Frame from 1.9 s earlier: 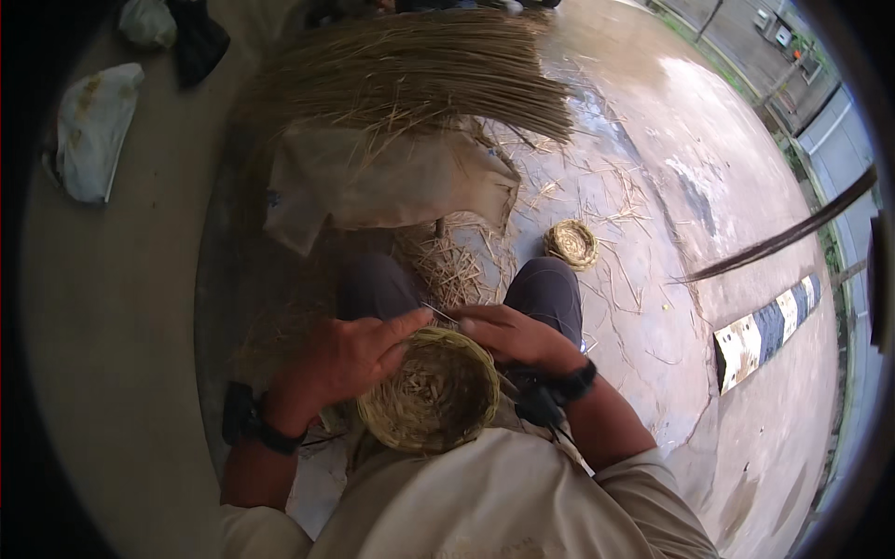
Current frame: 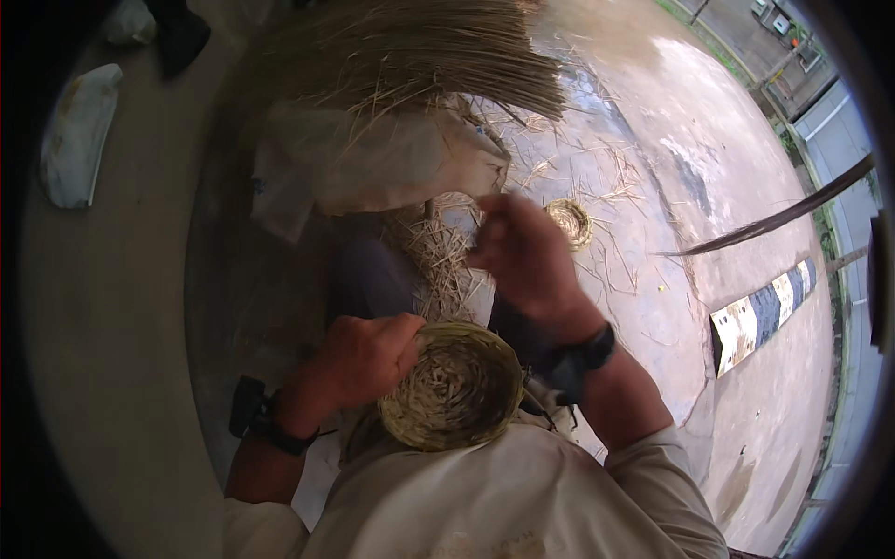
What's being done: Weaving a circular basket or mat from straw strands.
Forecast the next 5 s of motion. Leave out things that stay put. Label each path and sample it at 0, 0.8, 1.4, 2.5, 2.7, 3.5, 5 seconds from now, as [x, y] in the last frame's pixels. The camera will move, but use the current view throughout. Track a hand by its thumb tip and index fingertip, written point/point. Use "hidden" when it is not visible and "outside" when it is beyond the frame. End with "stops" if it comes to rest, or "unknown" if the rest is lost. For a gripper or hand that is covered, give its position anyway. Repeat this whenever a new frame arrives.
round woven straw basket: [449, 386] [404, 334] [297, 288] [416, 327] [414, 334] [423, 341] [426, 332]
metal needle with thread: [475, 201] [654, 251] [692, 275] [359, 393] [374, 403] [402, 331] [397, 322]
left hand: [417, 345]/[417, 326] [367, 306]/[355, 306] [264, 275]/[254, 283] [372, 320]/[358, 316] [370, 318]/[359, 315] [377, 323]/[369, 313] [371, 318]/[368, 300]
right hand: [472, 253]/[464, 257] [654, 279]/[648, 262] [697, 288]/[690, 278] [380, 389]/[378, 382] [404, 405]/[392, 391] [425, 364]/[426, 356] [407, 351]/[405, 342]

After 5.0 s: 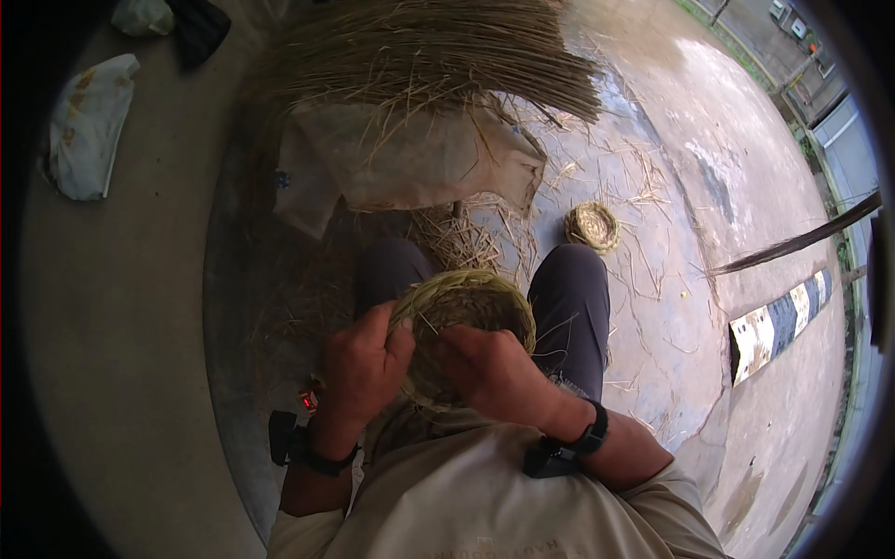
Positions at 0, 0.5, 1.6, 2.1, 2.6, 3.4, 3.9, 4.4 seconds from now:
round woven straw basket: [461, 337] [451, 343] [426, 356] [310, 347] [444, 387] [451, 386] [456, 365] [422, 361]
metal needle with thread: [432, 327] [443, 340] hidden [738, 226] [509, 334] [513, 267] [383, 470] [403, 423]
left hand: [406, 322]/[402, 303] [410, 329]/[405, 302] [381, 338]/[385, 308] [274, 329]/[268, 307] [416, 352]/[429, 311] [414, 352]/[408, 335] [416, 358]/[414, 323] [383, 334]/[375, 324]
right hand: [443, 357]/[440, 347] [468, 374]/[468, 371] [605, 201]/[563, 197] [744, 250]/[737, 234] [516, 338]/[503, 328] [527, 258]/[512, 282] [404, 456]/[384, 443] [645, 281]/[621, 276]

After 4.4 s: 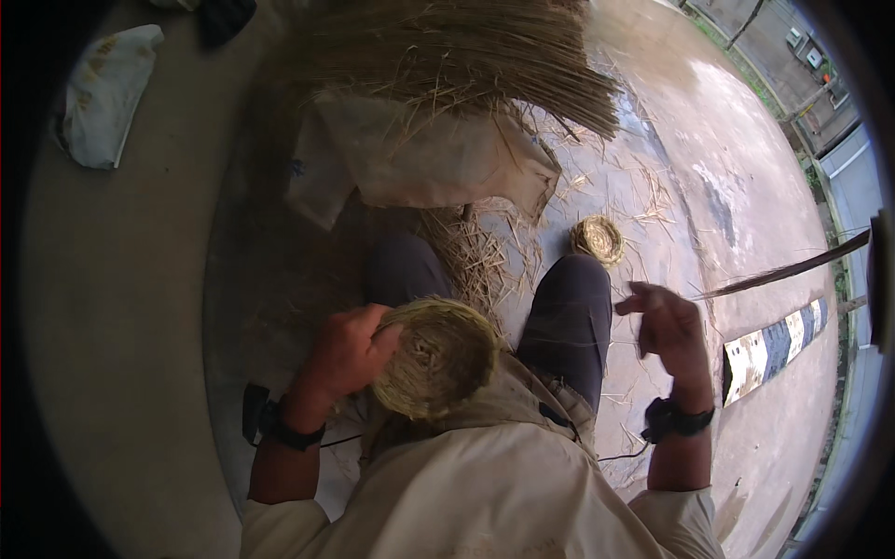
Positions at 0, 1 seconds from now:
round woven straw basket: [432, 358] [481, 322]
metal needle with thread: [414, 417] [459, 324]
left hand: [395, 328]/[388, 317] [425, 306]/[420, 285]
right hand: [654, 295]/[630, 288] [487, 367]/[485, 349]

